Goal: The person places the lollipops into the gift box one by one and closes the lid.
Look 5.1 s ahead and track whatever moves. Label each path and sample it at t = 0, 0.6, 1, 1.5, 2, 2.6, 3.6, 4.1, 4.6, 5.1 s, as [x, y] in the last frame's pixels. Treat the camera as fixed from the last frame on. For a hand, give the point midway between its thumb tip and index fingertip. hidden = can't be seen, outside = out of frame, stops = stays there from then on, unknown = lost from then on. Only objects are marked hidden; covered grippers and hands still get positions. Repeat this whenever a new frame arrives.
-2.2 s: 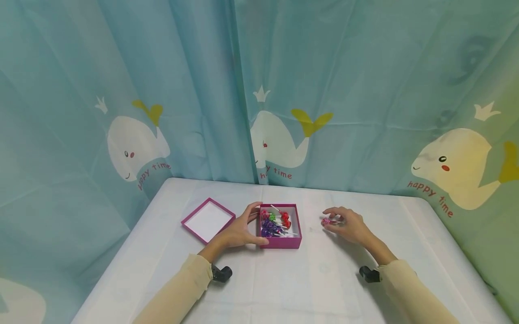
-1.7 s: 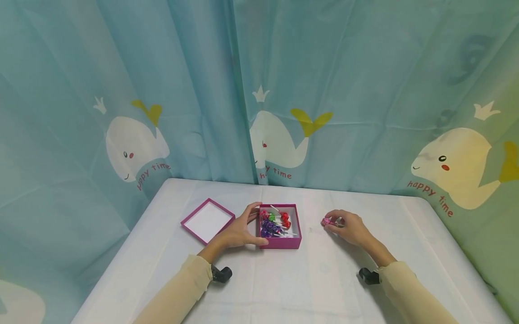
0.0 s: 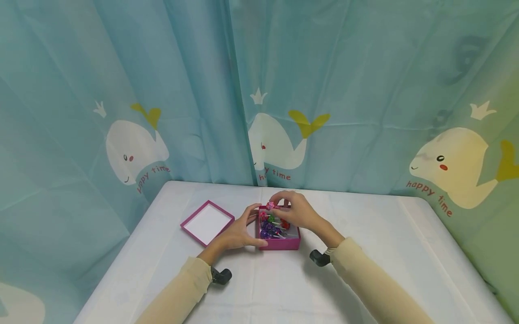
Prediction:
pink lollipop: [272, 206] [274, 217] stops
right hand: [271, 209] [272, 219] [273, 221] [270, 220] [269, 215] [290, 207] [274, 223] [277, 217] [280, 214] [256, 213]

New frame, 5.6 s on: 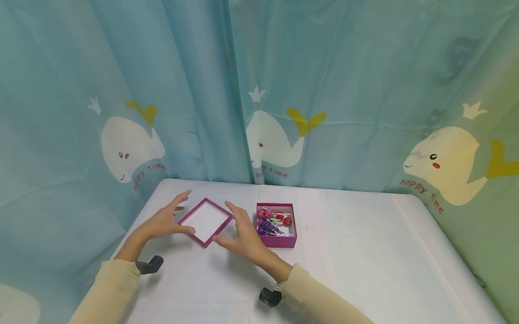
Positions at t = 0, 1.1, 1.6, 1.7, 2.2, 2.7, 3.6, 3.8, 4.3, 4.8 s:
magenta gift box lid: [205, 221] [211, 223] [213, 212] [213, 212] [215, 208] [216, 203] [224, 192] [231, 190] [257, 197] [272, 213]
left hand: [192, 212] [195, 217] [195, 198] [195, 196] [197, 194] [197, 196] [203, 194] [211, 192] [239, 206] [254, 221]
right hand: [219, 220] [223, 224] [228, 210] [229, 210] [228, 206] [233, 206] [241, 198] [248, 198] [272, 204] [286, 223]

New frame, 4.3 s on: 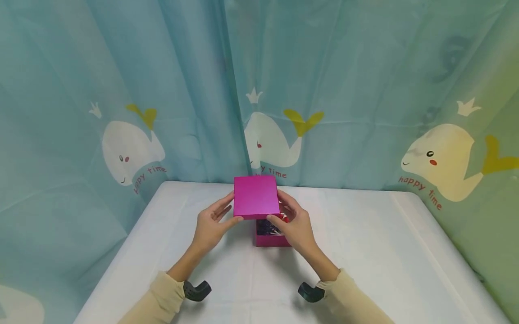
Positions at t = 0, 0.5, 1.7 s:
magenta gift box lid: [256, 197] [271, 213] [276, 219]
left hand: [238, 207] [254, 220] [261, 225]
right hand: [271, 204] [285, 222] [291, 226]

